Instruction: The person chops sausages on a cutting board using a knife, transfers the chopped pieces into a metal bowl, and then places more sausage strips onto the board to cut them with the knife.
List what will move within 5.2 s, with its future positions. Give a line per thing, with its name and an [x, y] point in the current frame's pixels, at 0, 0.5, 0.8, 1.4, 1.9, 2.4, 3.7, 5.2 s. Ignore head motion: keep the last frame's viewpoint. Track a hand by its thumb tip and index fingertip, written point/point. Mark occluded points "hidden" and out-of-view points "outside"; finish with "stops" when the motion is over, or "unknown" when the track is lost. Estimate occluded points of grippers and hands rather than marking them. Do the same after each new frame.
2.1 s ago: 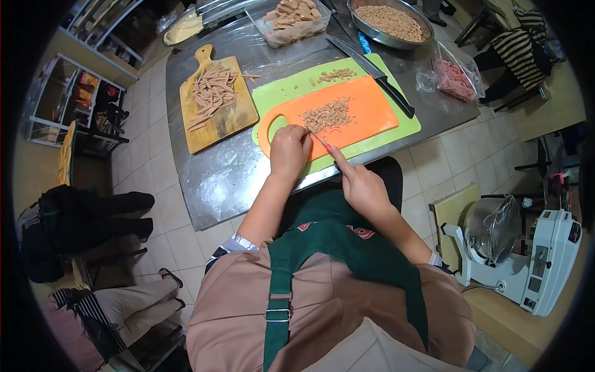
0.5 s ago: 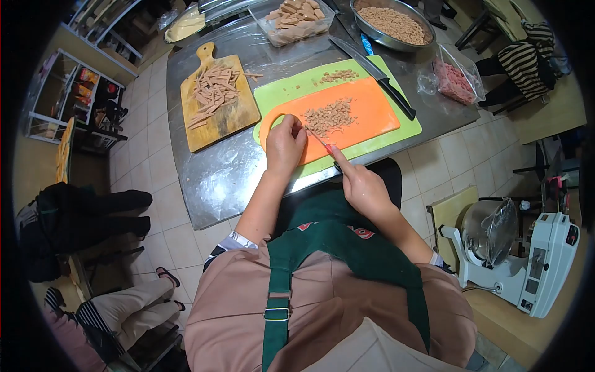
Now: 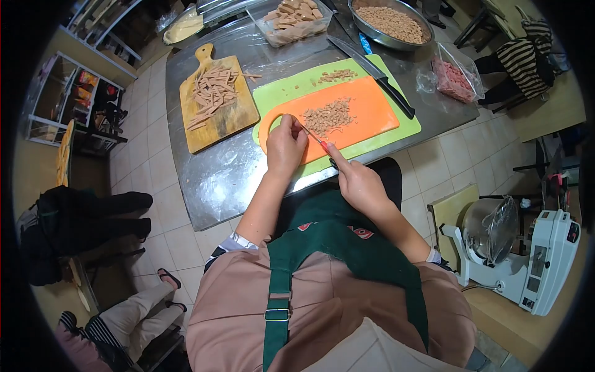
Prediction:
small red-handled knife: [323, 143] [326, 146] [321, 144] [330, 151] stops
left hand: [302, 131]/[296, 127] [301, 133]/[293, 125] [303, 132]/[293, 124] [311, 111]/[305, 105] [335, 134]/[333, 130] [334, 127]/[326, 124] [306, 132]/[299, 130] [304, 133]/[298, 133]

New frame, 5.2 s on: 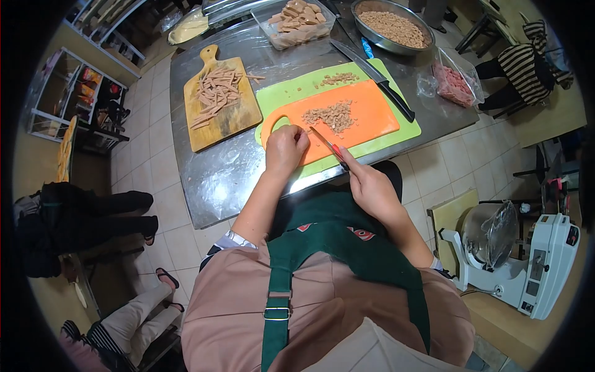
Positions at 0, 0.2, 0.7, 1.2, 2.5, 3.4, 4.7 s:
small red-handled knife: [333, 149] [327, 146] [350, 126] [357, 121] [401, 74] [391, 74] [397, 73]
pile of diced sausage: [332, 115] [332, 115] [332, 115] [337, 120] [336, 117] [366, 101] [364, 104]
left hand: [306, 135]/[299, 134] [305, 135]/[299, 136] [310, 119]/[312, 111] [356, 140]/[349, 106] [347, 140]/[324, 98] [388, 101]/[370, 76] [367, 87]/[368, 76]
right hand: [353, 176]/[342, 147] [347, 173]/[335, 145] [371, 156]/[361, 130] [378, 148]/[367, 129] [407, 103]/[409, 83] [399, 102]/[401, 83] [403, 101]/[407, 82]

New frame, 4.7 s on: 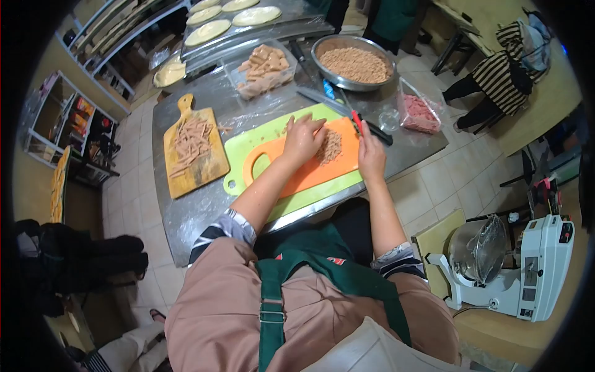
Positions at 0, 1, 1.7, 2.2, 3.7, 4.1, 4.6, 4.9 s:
bunch of sausage strips: hidden hidden hidden [188, 125] [195, 124] [192, 124] [198, 111] [268, 136]
left hand: [324, 131]/[325, 120] [309, 137]/[314, 117] [248, 135]/[251, 122] [182, 127]/[180, 118] [196, 136]/[200, 118] [192, 130]/[194, 118] [195, 120]/[196, 109] [265, 142]/[270, 130]

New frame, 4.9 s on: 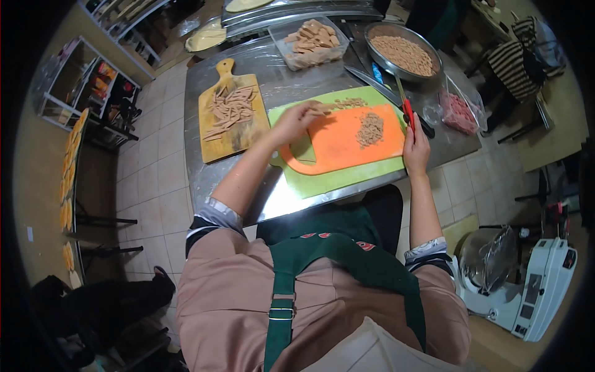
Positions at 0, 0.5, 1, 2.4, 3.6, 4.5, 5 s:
small red-handled knife: [405, 100] [371, 136] [360, 147] [359, 148] [360, 161] [352, 145] [361, 153]
bunch of sausage strips: [318, 110] [338, 138] [338, 138] [342, 135] stops
left hand: [316, 115]/[321, 104] [338, 152]/[334, 126] [342, 148]/[341, 130] [343, 139]/[343, 131] [344, 138]/[341, 135] [342, 138]/[340, 136] [340, 142]/[340, 136]
right hand: [409, 130]/[415, 114] [381, 165]/[384, 145] [371, 174]/[373, 156] [369, 182]/[370, 156] [369, 198]/[368, 168] [361, 179]/[359, 150] [371, 189]/[370, 159]

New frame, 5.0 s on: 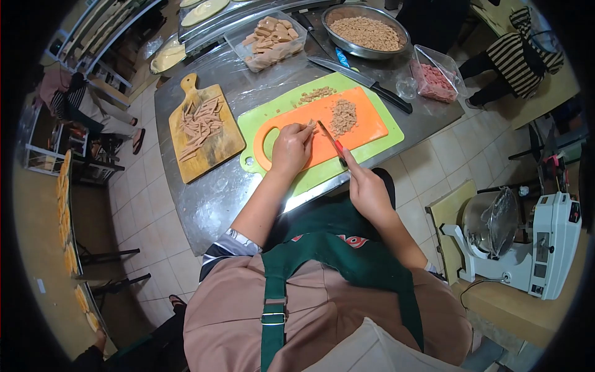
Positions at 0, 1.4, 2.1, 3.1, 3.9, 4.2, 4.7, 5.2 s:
small red-handled knife: [336, 143] [324, 137] [325, 145] [331, 147] [336, 151] [343, 147] [331, 148] [327, 152]
left hand: [312, 136]/[312, 130] [310, 136]/[306, 137] [308, 136]/[305, 134] [307, 141]/[304, 136] [310, 144]/[305, 139] [316, 150]/[308, 139] [309, 140]/[303, 140] [307, 138]/[302, 138]
right hand: [352, 178]/[346, 148] [343, 172]/[333, 143] [346, 180]/[335, 151] [351, 178]/[342, 151] [356, 179]/[347, 154] [362, 175]/[354, 149] [352, 175]/[342, 151] [348, 185]/[339, 156]

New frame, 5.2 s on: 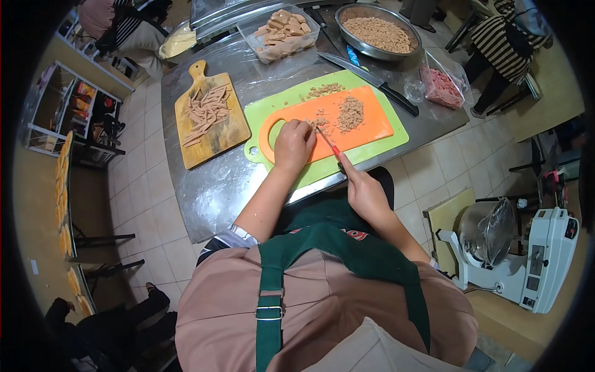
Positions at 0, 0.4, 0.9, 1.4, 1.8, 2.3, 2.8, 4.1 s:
small red-handled knife: [333, 147] [337, 142] [324, 137] [340, 156] [331, 141] [323, 136] [335, 141] [320, 134]
right hand: [351, 182]/[344, 152] [354, 175]/[348, 146] [342, 166]/[333, 139] [358, 187]/[352, 159] [350, 173]/[342, 145] [344, 170]/[331, 141] [353, 170]/[345, 143] [339, 165]/[328, 138]

